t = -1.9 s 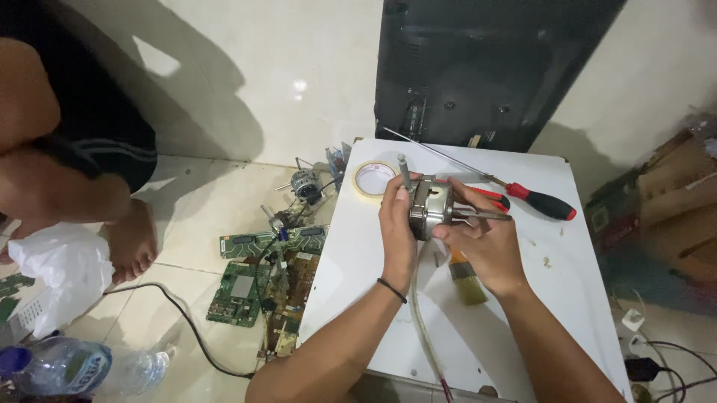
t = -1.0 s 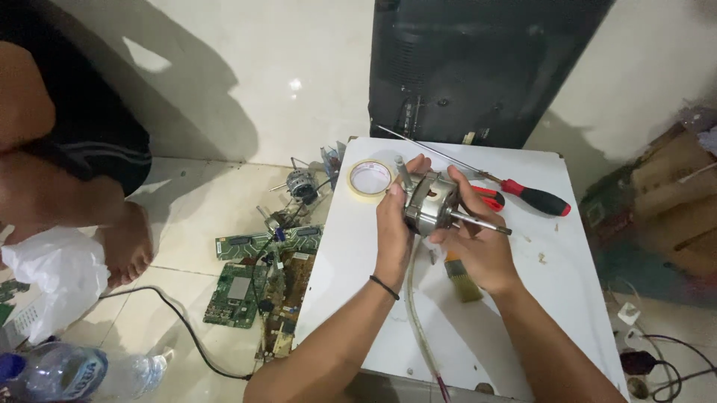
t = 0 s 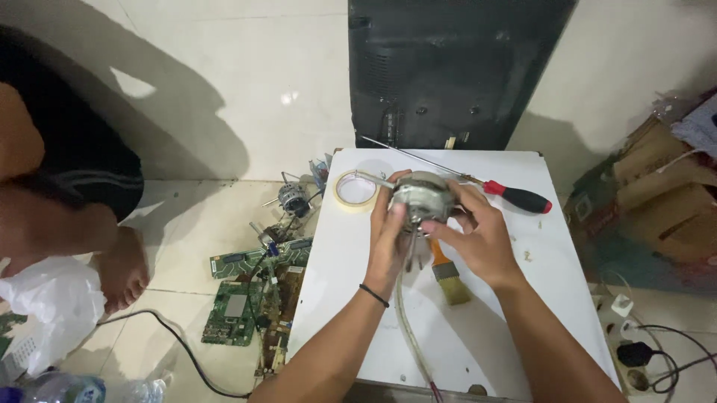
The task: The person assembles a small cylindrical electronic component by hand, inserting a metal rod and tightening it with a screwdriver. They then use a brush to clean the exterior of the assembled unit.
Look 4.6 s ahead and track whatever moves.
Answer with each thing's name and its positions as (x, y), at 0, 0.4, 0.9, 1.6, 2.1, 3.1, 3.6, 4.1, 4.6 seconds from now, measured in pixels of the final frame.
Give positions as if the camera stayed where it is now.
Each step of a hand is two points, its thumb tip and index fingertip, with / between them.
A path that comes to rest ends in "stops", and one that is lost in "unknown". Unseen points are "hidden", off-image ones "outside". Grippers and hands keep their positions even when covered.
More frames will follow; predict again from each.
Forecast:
silver cylindrical electric motor: (421, 199) (399, 219) (415, 207) (384, 194) (392, 197) (387, 193) (382, 186) (399, 187) (397, 184)
paintbrush with orange handle: (445, 270) (445, 270) (445, 270) (445, 270) (443, 249) (463, 218) (458, 285) stops
left hand: (403, 207)/(410, 175) (352, 197)/(384, 189) (375, 191)/(399, 197) (380, 189)/(365, 172) (384, 189)/(375, 176) (386, 185)/(373, 178) (405, 190)/(361, 173) (423, 202)/(380, 172) (422, 198)/(375, 170)
right hand: (427, 228)/(439, 181) (395, 256)/(426, 197) (409, 238)/(432, 189) (429, 222)/(443, 214) (427, 257)/(441, 233) (486, 194)/(479, 192) (455, 205)/(452, 203) (432, 220)/(431, 203) (430, 218)/(436, 221)

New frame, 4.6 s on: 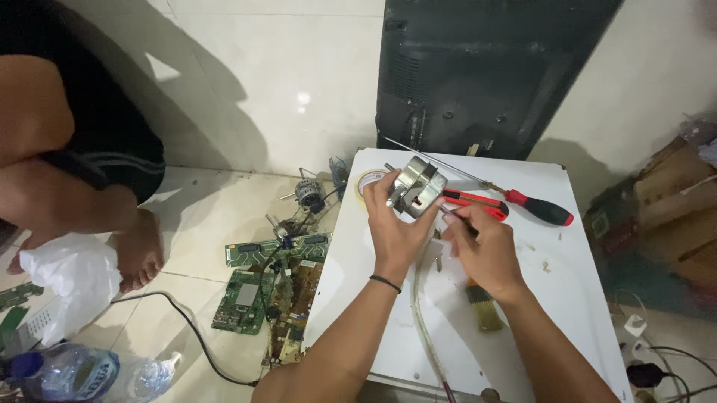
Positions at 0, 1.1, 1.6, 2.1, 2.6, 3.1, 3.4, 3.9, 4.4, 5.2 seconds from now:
silver cylindrical electric motor: (417, 187) (415, 187) (414, 186) (412, 188) (406, 186) (376, 186) (382, 188) (410, 193) (435, 207) (439, 210)
left hand: (441, 201)/(397, 171) (440, 203)/(395, 170) (435, 201)/(393, 171) (436, 201)/(392, 172) (433, 197)/(386, 172) (380, 178)/(346, 174) (387, 181)/(357, 175) (419, 194)/(392, 174) (456, 223)/(426, 187) (460, 228)/(434, 187)
right hand: (447, 222)/(452, 225) (453, 220)/(448, 217) (455, 212)/(450, 218) (448, 223)/(454, 218) (467, 204)/(456, 216) (468, 220)/(471, 216) (470, 255)/(474, 249) (467, 214)/(467, 209) (466, 214)/(465, 203) (466, 217)/(463, 208)

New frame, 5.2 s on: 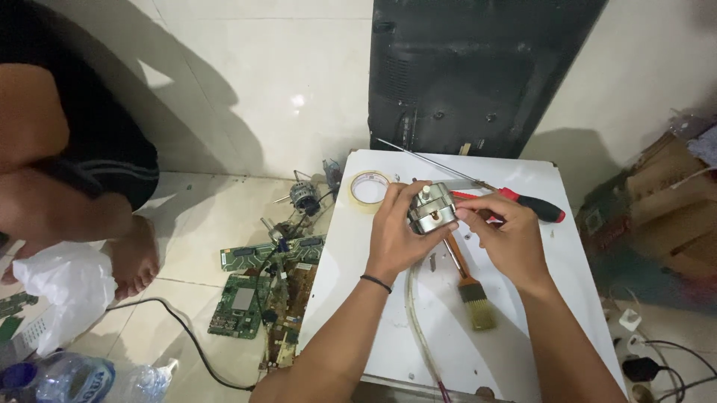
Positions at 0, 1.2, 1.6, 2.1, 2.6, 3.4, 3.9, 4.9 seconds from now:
silver cylindrical electric motor: (432, 208) (437, 211) (422, 203) (396, 201) (400, 205) (430, 219) (431, 222) (431, 225)
left hand: (454, 226)/(427, 185) (458, 232)/(434, 184) (436, 214)/(412, 176) (397, 192)/(389, 174) (400, 197)/(396, 179) (448, 233)/(437, 199) (447, 238)/(440, 204) (448, 238)/(442, 204)
right hand: (460, 214)/(457, 206) (459, 212)/(459, 204) (465, 203)/(465, 191) (468, 220)/(469, 214) (477, 238)/(473, 235) (458, 206)/(457, 201) (451, 204)/(459, 206) (454, 211)/(461, 213)

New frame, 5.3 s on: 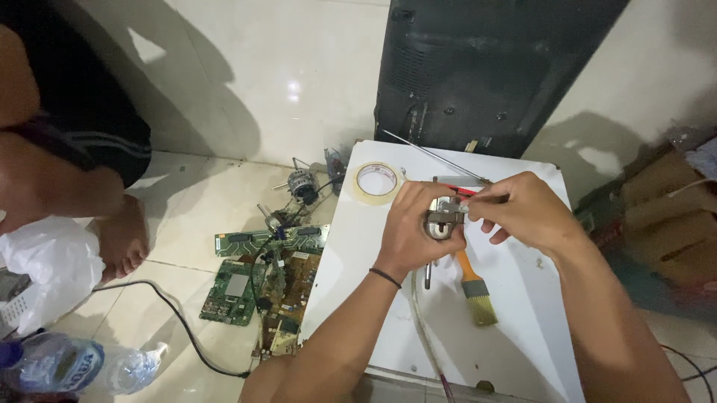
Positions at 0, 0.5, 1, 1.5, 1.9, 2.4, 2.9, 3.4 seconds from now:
silver cylindrical electric motor: (443, 218) (443, 218) (444, 219) (442, 217) (441, 214) (437, 211) (415, 195) (394, 192)
long screwdriver with red and black handle: (482, 179) (482, 179) (482, 179) (482, 179) (482, 179) (482, 179) (482, 179) (517, 195)
left hand: (458, 232)/(455, 199) (459, 232)/(454, 199) (460, 234)/(457, 201) (459, 230)/(454, 200) (455, 227)/(448, 195) (451, 224)/(444, 191) (433, 205)/(416, 177) (402, 185)/(387, 169)
right hand: (470, 208)/(467, 211) (466, 207)/(468, 206) (468, 205)/(469, 208) (466, 205)/(474, 211) (482, 182)/(477, 209) (493, 179)/(482, 213) (500, 200)/(499, 195) (522, 219)/(532, 192)

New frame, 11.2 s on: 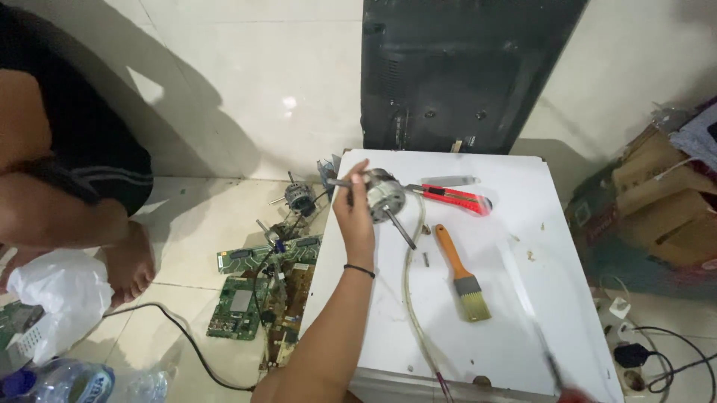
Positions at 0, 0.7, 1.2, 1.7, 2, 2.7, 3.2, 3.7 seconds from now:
silver cylindrical electric motor: (381, 195) (382, 200) (389, 202) (409, 206) (465, 192) (384, 195) (387, 201) (384, 195)
long screwdriver with red and black handle: (558, 383) (511, 219) (499, 195) (511, 191) stops
left hand: (358, 176)/(372, 166) (351, 180)/(367, 167) (355, 181)/(371, 166) (370, 182)/(395, 163) (372, 186)/(404, 163) (377, 187)/(380, 174) (385, 197)/(373, 171) (374, 187)/(372, 172)
right hand: (598, 384)/(598, 356) (529, 232)/(528, 217) (504, 198)/(506, 179) (418, 238)/(425, 190) (478, 198)/(478, 171) (447, 205)/(442, 193) (428, 260)/(431, 255) (428, 261)/(426, 255)

